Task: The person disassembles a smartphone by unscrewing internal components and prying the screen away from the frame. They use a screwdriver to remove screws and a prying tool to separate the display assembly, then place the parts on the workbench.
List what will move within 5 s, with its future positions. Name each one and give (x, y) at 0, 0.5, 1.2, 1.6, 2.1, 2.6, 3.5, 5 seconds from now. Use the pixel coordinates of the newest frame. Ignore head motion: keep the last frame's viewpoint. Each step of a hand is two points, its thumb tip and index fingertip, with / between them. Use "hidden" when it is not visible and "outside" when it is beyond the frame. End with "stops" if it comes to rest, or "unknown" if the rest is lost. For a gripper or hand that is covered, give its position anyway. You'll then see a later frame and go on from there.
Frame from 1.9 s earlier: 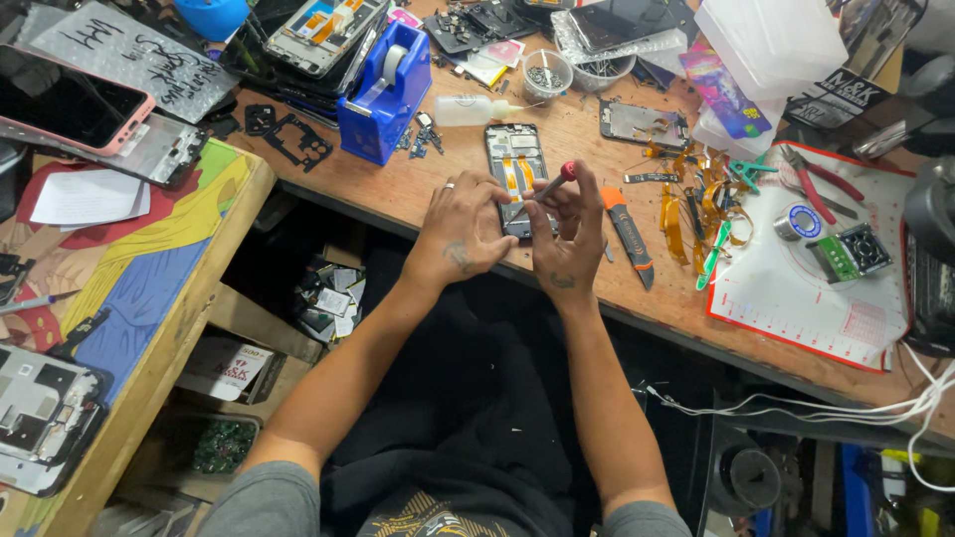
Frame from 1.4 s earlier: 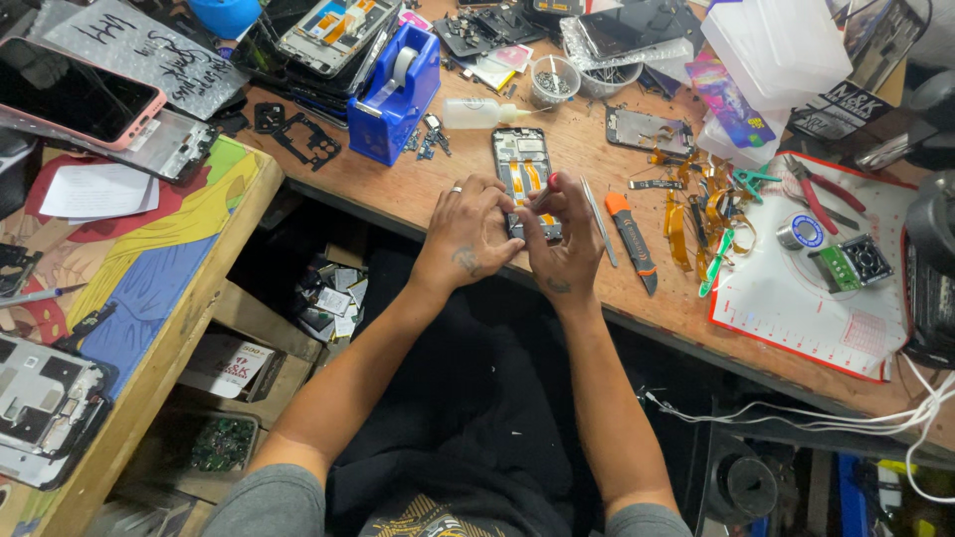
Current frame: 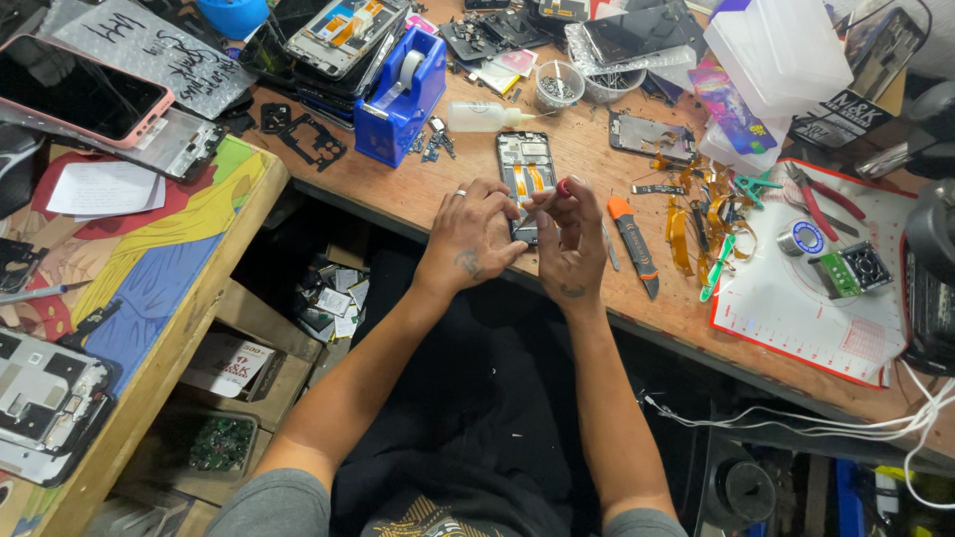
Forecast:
red-capped precision screwdriver: (548, 200) (550, 206) (550, 206) (551, 200) (544, 196) (567, 202) (653, 214) (579, 181)
left hand: (524, 250)/(512, 218) (523, 249)/(511, 217) (522, 250)/(510, 222) (521, 252)/(510, 225) (517, 247)/(511, 225) (499, 240)/(508, 222) (548, 152)/(530, 149) (547, 245)/(540, 228)
right hand: (536, 219)/(568, 179) (529, 218)/(572, 181) (531, 219)/(573, 183) (541, 213)/(586, 177) (528, 218)/(579, 171) (553, 211)/(615, 178) (603, 224)/(676, 202) (556, 249)/(555, 224)

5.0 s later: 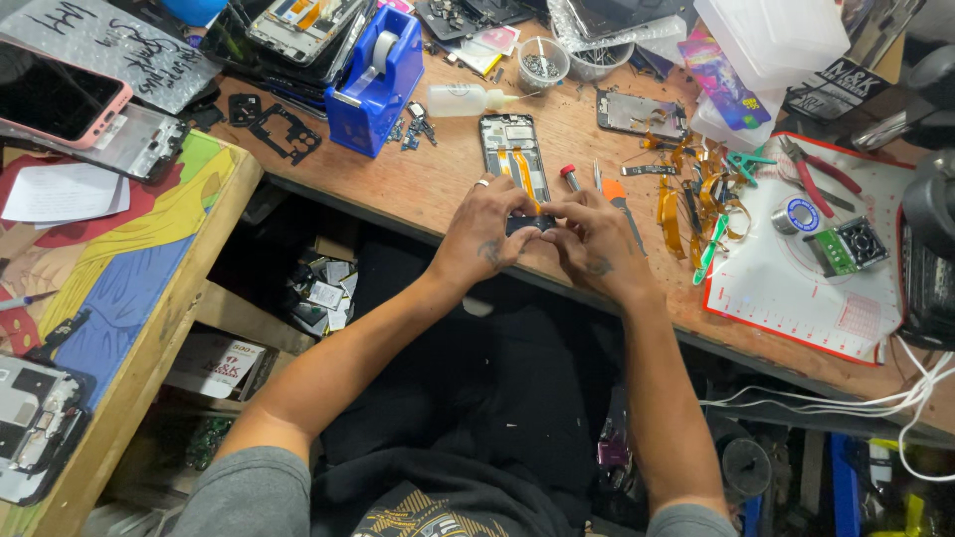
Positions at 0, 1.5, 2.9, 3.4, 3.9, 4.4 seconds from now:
black phone speaker cover: (525, 222) (531, 221) (532, 223) (537, 222) (574, 195) (568, 222)
left hand: (538, 233)/(530, 215) (542, 234)/(537, 212) (543, 238)/(532, 214) (537, 236)/(531, 208) (514, 220)/(513, 201) (498, 224)/(498, 204)
right hand: (548, 235)/(545, 209) (552, 231)/(550, 215) (552, 240)/(555, 213) (557, 211)/(553, 217) (598, 208)/(596, 198) (590, 243)/(590, 233)

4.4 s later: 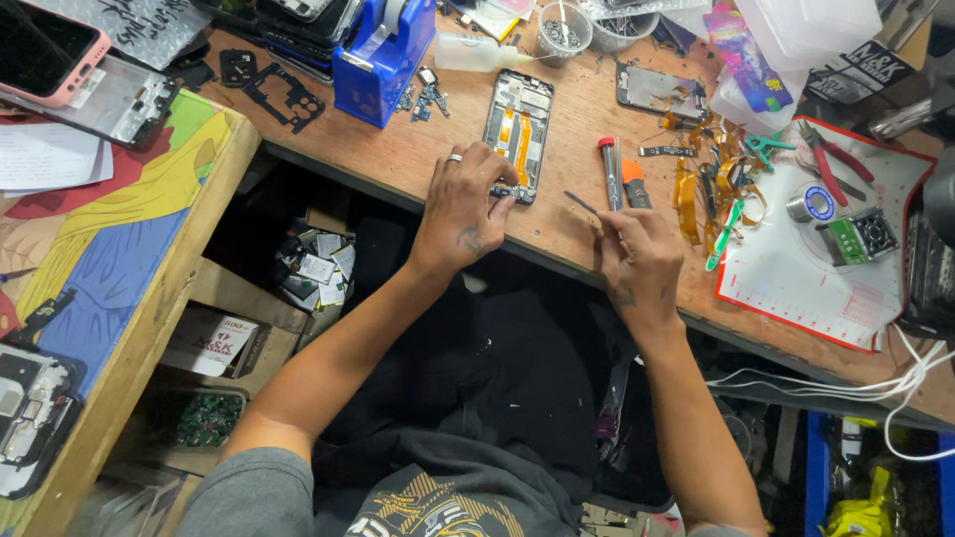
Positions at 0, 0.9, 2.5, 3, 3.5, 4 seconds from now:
black phone speaker cover: (583, 204) (607, 175) (607, 175) (607, 175) (593, 167) (577, 150)
left hand: (508, 203)/(511, 182) (576, 211)/(574, 210) (564, 7)/(559, 1) (531, 74)/(525, 73) (496, 123)/(498, 112) (467, 139)/(472, 129)
right hand: (603, 226)/(605, 216) (609, 229)/(613, 215) (628, 117)/(633, 123) (593, 23)/(592, 24) (604, 168)/(615, 146) (572, 152)/(580, 139)

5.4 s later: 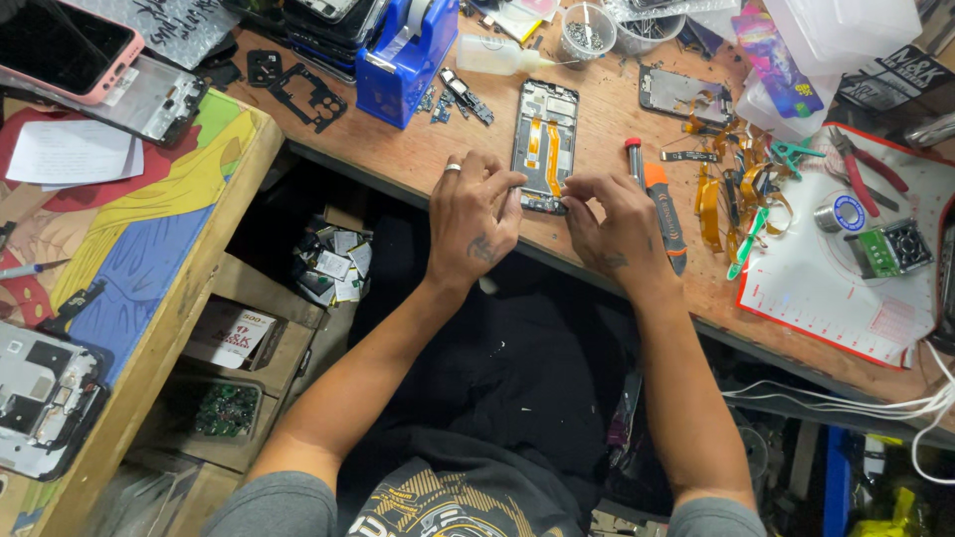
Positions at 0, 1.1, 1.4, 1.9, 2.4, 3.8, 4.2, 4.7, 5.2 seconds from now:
long orange flex cable: (552, 157) (552, 157) (552, 157) (541, 156) (549, 163) (694, 222) stops
right hand: (570, 200)/(572, 185) (564, 194)/(568, 166) (562, 199)/(558, 179) (562, 194)/(560, 177) (568, 170)/(570, 157) (816, 179)/(804, 168) (604, 214)/(611, 194) (537, 227)/(540, 202) (533, 228)/(526, 195)

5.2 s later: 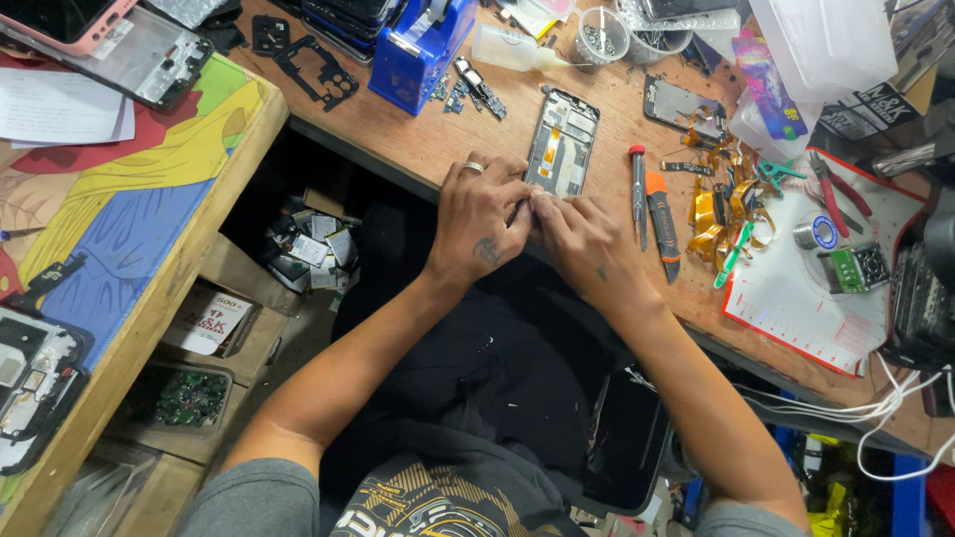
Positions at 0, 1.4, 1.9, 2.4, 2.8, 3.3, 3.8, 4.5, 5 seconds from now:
small phone charging circuit board: hidden (609, 204) (622, 224) (650, 187) (594, 191) (545, 159) (499, 129) (434, 125) (434, 125)
left hand: (528, 204)/(533, 190) (531, 205)/(542, 193) (530, 203)/(541, 192) (534, 205)/(542, 188) (566, 224)/(553, 188) (456, 164)/(457, 164) (471, 176)/(473, 166) (541, 211)/(542, 204) (536, 193)/(535, 170)
right hand: (542, 225)/(539, 191) (603, 201)/(613, 182) (627, 217)/(632, 190) (661, 184)/(681, 145) (607, 186)/(621, 147) (557, 180)/(560, 142) (504, 131)/(509, 104) (548, 214)/(548, 200) (785, 203)/(802, 197)

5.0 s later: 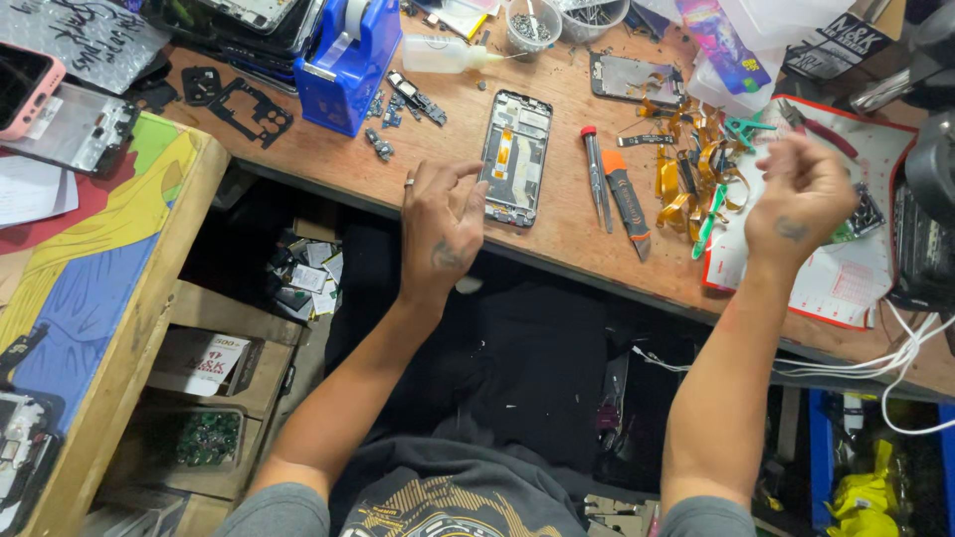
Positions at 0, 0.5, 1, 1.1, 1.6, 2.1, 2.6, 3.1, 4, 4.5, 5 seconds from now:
opened smartphone frame with screen: (515, 157) (519, 149) (529, 152) (533, 153) (548, 143) (543, 156) (504, 153) (503, 149) (513, 142) (517, 158) (545, 186)
orange and black utility knife: (627, 203) (627, 203) (627, 203) (627, 203) (627, 203) (627, 203) (627, 203) (627, 203) (627, 203) (616, 197) (711, 194)
left hand: (486, 188)/(482, 166) (486, 186)/(474, 140) (515, 166)/(497, 132) (520, 168)/(507, 133) (564, 180)/(513, 111) (533, 165)/(534, 127) (482, 137)/(516, 127) (486, 148)/(488, 108) (525, 159)/(488, 109) (555, 174)/(502, 113) (535, 235)/(532, 134)
right hand: (762, 147)/(779, 138) (523, 223)/(553, 169) (511, 228)/(545, 183) (515, 226)/(544, 190) (541, 236)/(551, 208) (557, 165)/(564, 122) (547, 184)/(553, 177) (485, 238)/(510, 183) (512, 233)/(517, 183) (618, 228)/(639, 203) (654, 195)/(677, 186)

